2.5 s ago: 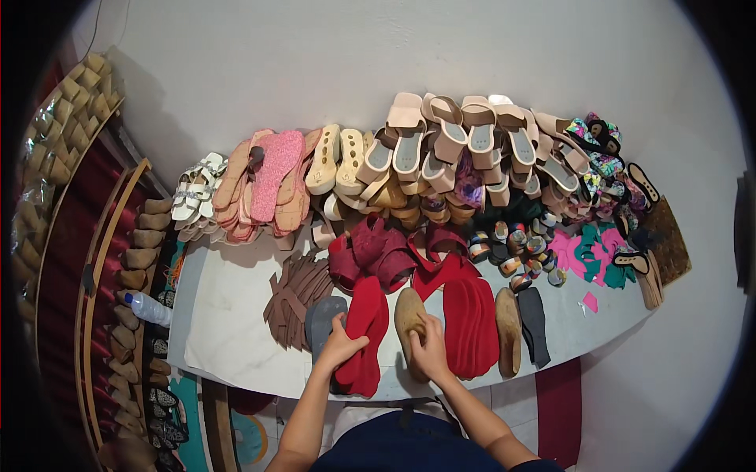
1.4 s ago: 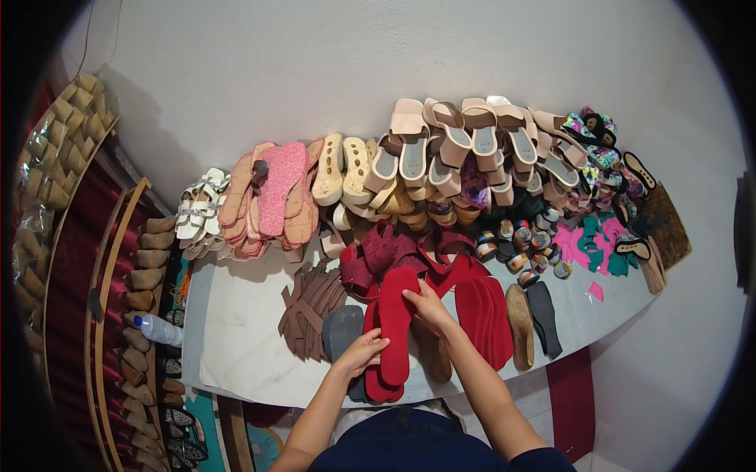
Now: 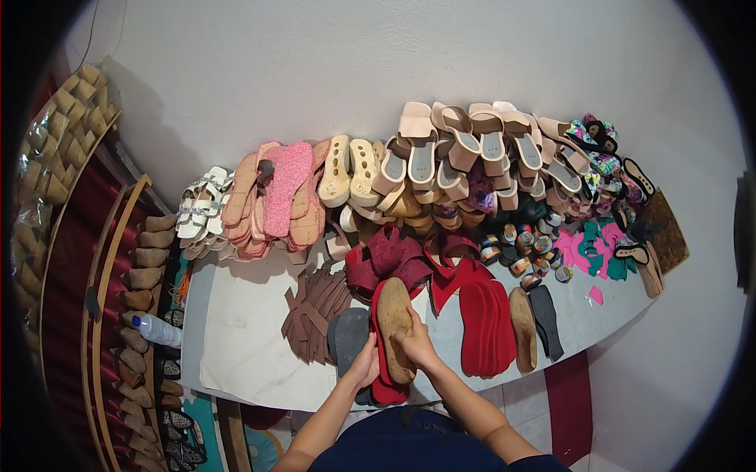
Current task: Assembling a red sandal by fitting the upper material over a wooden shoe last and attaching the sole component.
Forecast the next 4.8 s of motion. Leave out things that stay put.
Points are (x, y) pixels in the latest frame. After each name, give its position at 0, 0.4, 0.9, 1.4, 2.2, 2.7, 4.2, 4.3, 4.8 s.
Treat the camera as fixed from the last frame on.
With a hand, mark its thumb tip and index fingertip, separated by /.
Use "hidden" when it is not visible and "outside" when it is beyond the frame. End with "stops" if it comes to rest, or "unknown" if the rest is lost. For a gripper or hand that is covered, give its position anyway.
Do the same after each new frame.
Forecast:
wooden shoe last: (395, 328) (390, 327) (393, 328) (392, 327) (388, 327) (388, 326) (387, 330) (386, 334) (379, 336)
red insole: (380, 330) (379, 329) (377, 328) (376, 327) (374, 323) (373, 321) (406, 334) (405, 336) hidden
maroon sandal upper strap: (399, 254) (399, 254) (399, 254) (399, 254) (399, 254) (399, 254) (412, 279) (409, 282) (421, 265)
right hand: (393, 335)/(407, 306) (389, 335)/(405, 307) (388, 333)/(408, 308) (386, 330)/(407, 305) (391, 317)/(403, 306) (392, 322)/(405, 310) (433, 281)/(427, 274) (431, 286)/(425, 278) (448, 274)/(439, 264)

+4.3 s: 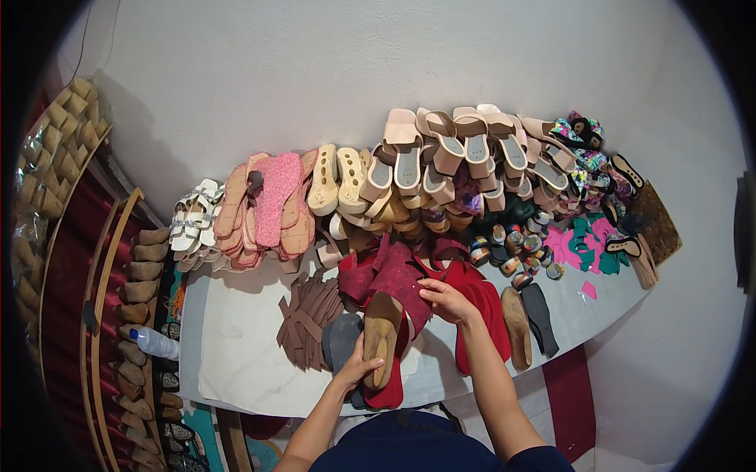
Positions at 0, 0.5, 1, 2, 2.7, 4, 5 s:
wooden shoe last: (380, 339) (373, 340) (390, 343) (395, 340) (392, 340) (395, 341) (404, 341)
red insole: (399, 340) hidden hidden (375, 341) stops
maroon sandal upper strap: (402, 287) (412, 269) (394, 297) (398, 312) (396, 311) (405, 321) (408, 314)
left hand: (383, 361)/(371, 330) (354, 352)/(381, 340) (397, 376)/(376, 332) (400, 382)/(367, 330) (390, 384)/(371, 334) (406, 385)/(366, 330) (398, 390)/(385, 330)
right hand: (423, 289)/(416, 282) (439, 277)/(430, 267) (411, 289)/(402, 286) (411, 308)/(419, 277) (424, 310)/(431, 283) (444, 316)/(443, 287) (435, 311)/(440, 276)

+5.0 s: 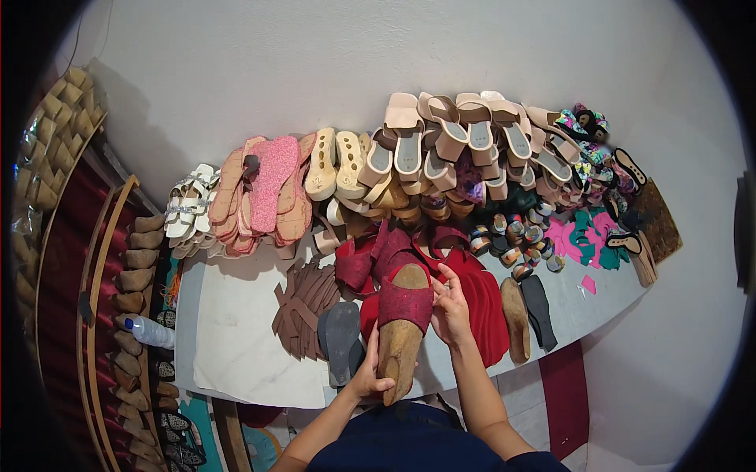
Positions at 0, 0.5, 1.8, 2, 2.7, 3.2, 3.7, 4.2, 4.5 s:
maroon sandal upper strap: (405, 303) (398, 298) (409, 300) (410, 299) (413, 304) (420, 309) stops
right hand: (434, 301)/(440, 265) (428, 292)/(430, 267) (440, 276)/(395, 276) (443, 277)/(398, 277) (435, 288)/(411, 283) (433, 281)/(402, 278) (429, 287)/(404, 283) (427, 292)/(404, 289) (428, 292)/(409, 292)

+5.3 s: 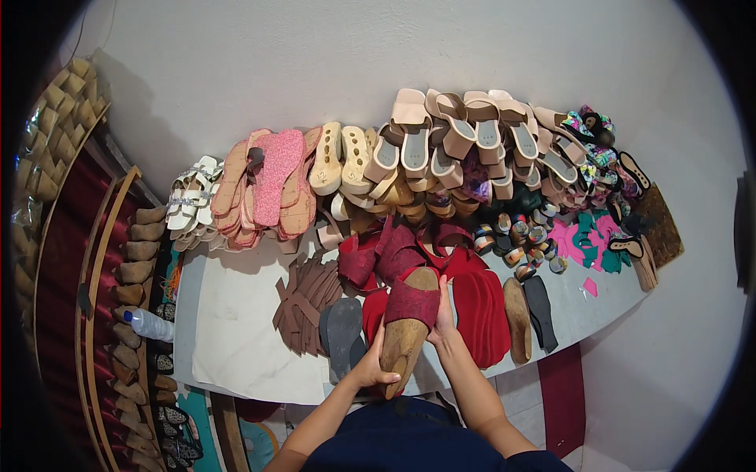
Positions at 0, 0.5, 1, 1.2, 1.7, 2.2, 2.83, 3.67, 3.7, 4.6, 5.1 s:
maroon sandal upper strap: (413, 303) (417, 301) (414, 301) (414, 300) (410, 301) (408, 299) (416, 305) (418, 308) (417, 308) (408, 294) (394, 306)
right hand: (447, 274)/(408, 277) (451, 282)/(396, 291) (446, 284)/(408, 288) (446, 285)/(408, 288) (443, 291)/(405, 297) (444, 283)/(404, 287) (442, 278)/(401, 281) (453, 274)/(412, 277) (454, 273)/(412, 278) (438, 285)/(398, 290) (423, 293)/(391, 297)

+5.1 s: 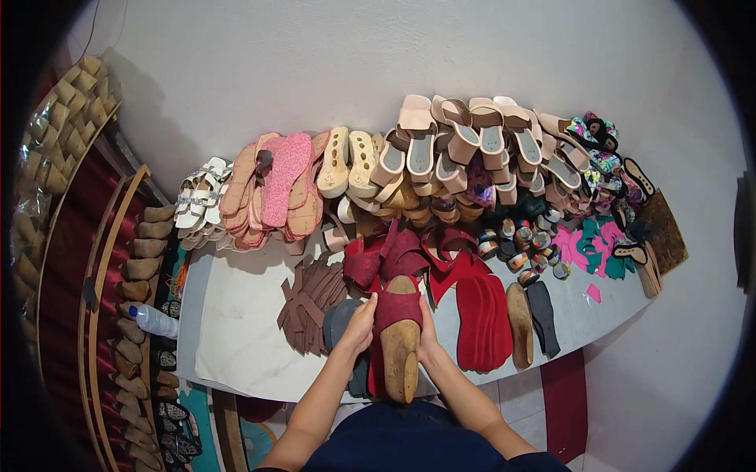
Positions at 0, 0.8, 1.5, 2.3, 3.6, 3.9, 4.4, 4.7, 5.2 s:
wooden shoe last: (400, 335) (400, 342) (397, 346) (394, 346) (384, 348) stops
maroon sandal upper strap: (398, 308) (399, 317) (396, 321) (391, 320) (382, 323) (388, 321) (388, 320) stops
left hand: (373, 295)/(387, 296) (377, 300)/(381, 299) (371, 299)/(387, 299) (361, 312)/(378, 316) (362, 308)/(385, 309) unknown
right hand: (426, 295)/(395, 299) (424, 304)/(394, 308) (420, 307)/(395, 309) (416, 308)/(392, 310) (399, 314)/(403, 323) (416, 300)/(400, 306) (413, 303)/(401, 300) (403, 304)/(401, 312) (400, 307)/(393, 306)

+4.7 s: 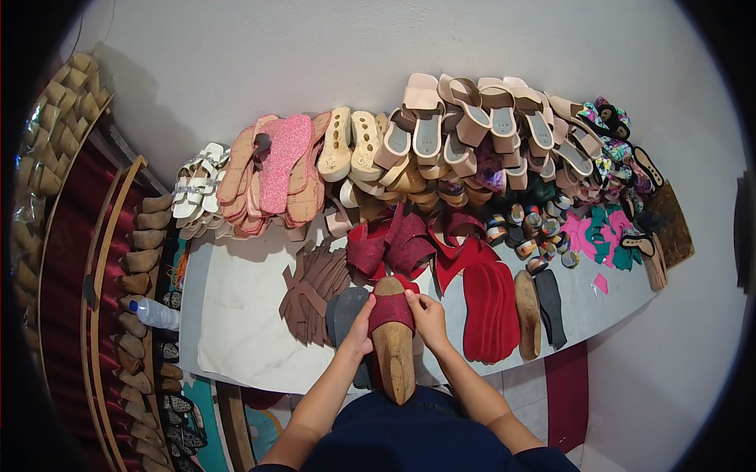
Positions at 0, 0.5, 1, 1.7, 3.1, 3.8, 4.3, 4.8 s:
left hand: (370, 295)/(391, 296) (365, 296)/(388, 296) (363, 293)/(396, 296) (357, 297)/(387, 297) (384, 334)/(380, 328) (360, 285)/(385, 287) stops
right hand: (408, 293)/(406, 301) (406, 296)/(397, 294) (412, 308)/(411, 291) (405, 336)/(414, 302) (410, 333)/(424, 307) (399, 337)/(416, 303) (395, 340)/(413, 305) unknown

